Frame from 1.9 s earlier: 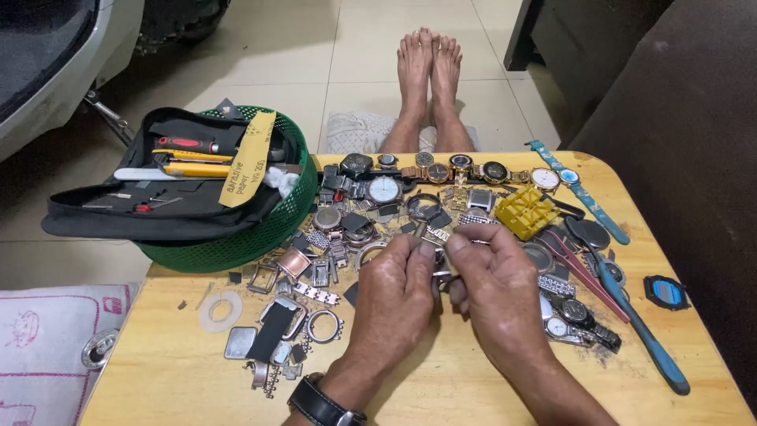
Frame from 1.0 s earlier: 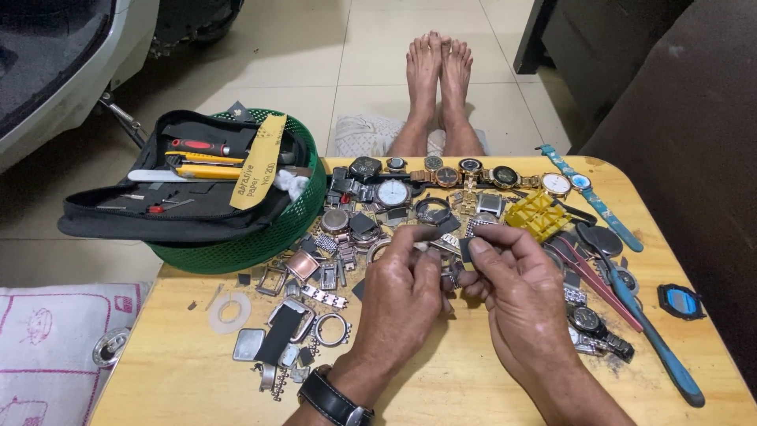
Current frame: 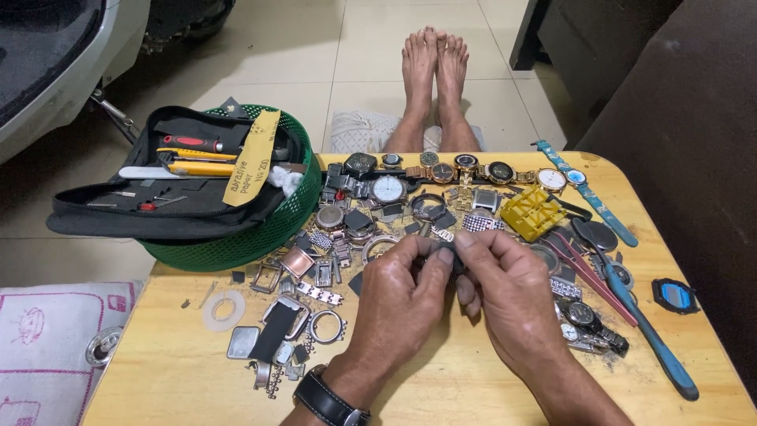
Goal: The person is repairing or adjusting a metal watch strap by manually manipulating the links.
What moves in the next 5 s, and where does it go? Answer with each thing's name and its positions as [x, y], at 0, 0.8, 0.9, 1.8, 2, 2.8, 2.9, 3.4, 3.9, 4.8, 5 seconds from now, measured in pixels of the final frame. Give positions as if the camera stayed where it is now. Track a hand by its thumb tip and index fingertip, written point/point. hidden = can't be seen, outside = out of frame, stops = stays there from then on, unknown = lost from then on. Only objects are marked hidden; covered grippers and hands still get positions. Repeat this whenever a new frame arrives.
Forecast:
silver metal watch case: [454, 265] [456, 269] [455, 269] [439, 258] [438, 259] [432, 274] [435, 273] [441, 278] stops
small dark sandpaper piece: [457, 257] [456, 259] [456, 259] [446, 255] [439, 265] [437, 267] [437, 266] [444, 267] stops
left hand: [446, 262]/[450, 267] [453, 269]/[457, 276] [451, 268]/[453, 276] [430, 255]/[442, 249] [429, 256]/[439, 248] [417, 251]/[422, 229] [418, 252]/[422, 229] [428, 258]/[435, 233] [423, 259]/[429, 238] [430, 262]/[431, 242] [428, 264]/[432, 244]
right hand: [464, 246]/[457, 256] [462, 246]/[453, 260] [463, 245]/[451, 256] [456, 256]/[448, 242] [447, 267]/[444, 247] [448, 268]/[440, 250] [448, 268]/[441, 246] [453, 265]/[453, 241] [453, 268]/[456, 234] [455, 259]/[460, 244] [452, 262]/[457, 244]

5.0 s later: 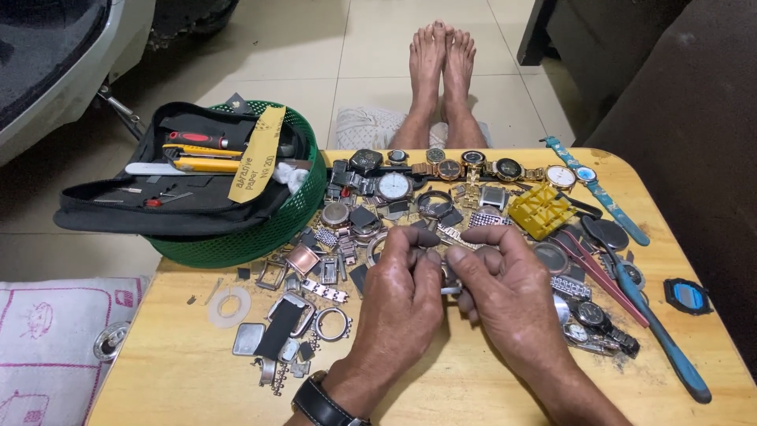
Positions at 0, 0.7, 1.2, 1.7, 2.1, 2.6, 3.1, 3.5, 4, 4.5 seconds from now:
silver metal watch case: [450, 279] [453, 280] [452, 283] [450, 283] [456, 279] [450, 275] [452, 279] [436, 263] [450, 269] [450, 267]
small dark sandpaper piece: [451, 265] [453, 262] [449, 266] [449, 265] [456, 259] [454, 262] [457, 259] [464, 253] [456, 259] [453, 250]
left hand: [434, 261]/[437, 241] [437, 262]/[441, 245] [440, 264]/[442, 246] [437, 262]/[438, 243] [448, 261]/[444, 240] [437, 264]/[436, 234] [442, 263]/[443, 240] [427, 257]/[443, 243] [446, 256]/[452, 273] [442, 257]/[446, 265]
right hand: [457, 259]/[463, 240] [458, 256]/[457, 247] [454, 259]/[450, 246] [455, 258]/[454, 244] [462, 252]/[465, 237] [462, 256]/[464, 238] [463, 250]/[464, 237] [476, 255]/[468, 230] [463, 263]/[466, 227] [461, 267]/[455, 247]

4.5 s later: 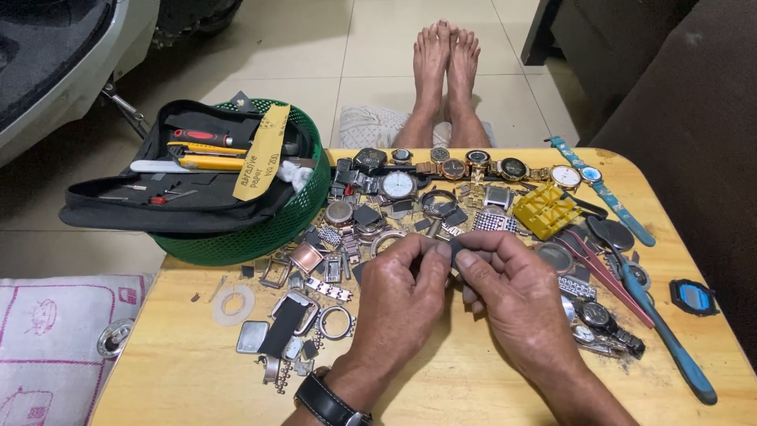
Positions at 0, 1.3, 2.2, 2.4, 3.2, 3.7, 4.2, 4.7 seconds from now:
silver metal watch case: [454, 267] [454, 269] [453, 270] [451, 269] [431, 251] [426, 260] stops
small dark sandpaper piece: [457, 251] [457, 258] [458, 263] [457, 265] [480, 260] [514, 262] [547, 264] [581, 266]
left hand: [446, 257]/[450, 265] [446, 269]/[453, 250] [444, 273]/[436, 234] [443, 272]/[435, 238] [434, 267]/[431, 235] [425, 265]/[441, 250] [441, 272]/[448, 263] [444, 270]/[449, 263]
right hand: [465, 268]/[459, 248] [467, 259]/[472, 251] [464, 266]/[471, 237] [462, 269]/[471, 237] [485, 257]/[487, 241] [497, 264]/[495, 260] [480, 265]/[494, 282] [596, 241]/[588, 257]

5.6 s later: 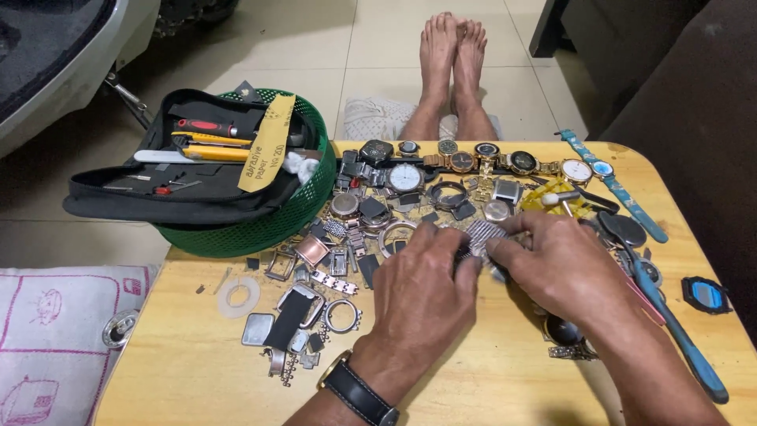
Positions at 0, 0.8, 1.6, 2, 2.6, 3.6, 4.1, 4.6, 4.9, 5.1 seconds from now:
small round watch case: [498, 211] hidden [495, 211] [498, 212] [494, 215] [490, 211] [483, 217] [484, 211] [479, 226] [478, 239]
wide checkered metal strap piece: [483, 234] [438, 218] [438, 218] [434, 217] hidden hidden hidden hidden [432, 209] [432, 209]
left hand: [469, 259]/[463, 245] [417, 238]/[425, 227] [412, 240]/[414, 232] [439, 233]/[426, 214] [450, 228]/[448, 221] [448, 216]/[442, 216] [453, 223]/[454, 212] [473, 228]/[477, 212] [469, 229]/[477, 228] [466, 233]/[473, 233]
right hand: [500, 252]/[504, 249] [489, 236]/[487, 222] [505, 219]/[519, 201] [493, 230]/[500, 205] [504, 214]/[510, 196] [491, 231]/[503, 206] [485, 235]/[498, 212] [501, 197]/[512, 194] [493, 212]/[488, 199] [485, 215]/[482, 202]

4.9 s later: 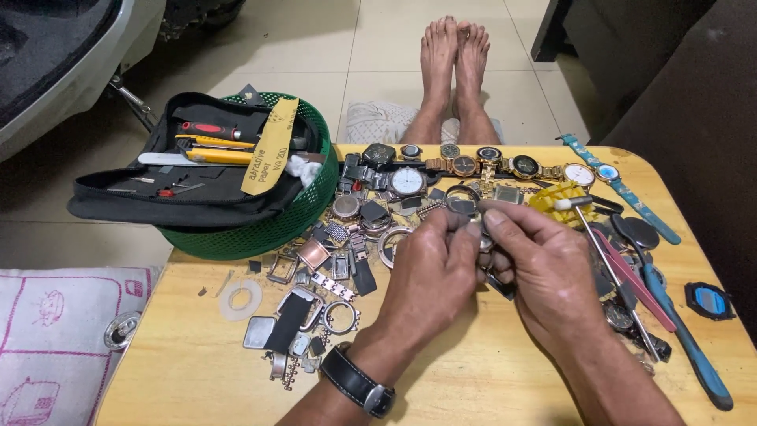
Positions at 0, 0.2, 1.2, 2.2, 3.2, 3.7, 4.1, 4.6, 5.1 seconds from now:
small round watch case: [479, 228] [478, 242] [470, 234] [469, 233] [467, 240] stops
left hand: [469, 231]/[477, 231] [466, 235]/[473, 235] [466, 240]/[472, 236] [472, 251]/[472, 236] [471, 254]/[470, 241] [472, 257]/[471, 246] [470, 257]/[469, 239] [471, 257]/[471, 247] [471, 258]/[472, 246]
right hand: [493, 214]/[488, 201] [485, 217]/[482, 204] [489, 241]/[479, 226] [486, 234]/[482, 218] [482, 235]/[481, 224] stops

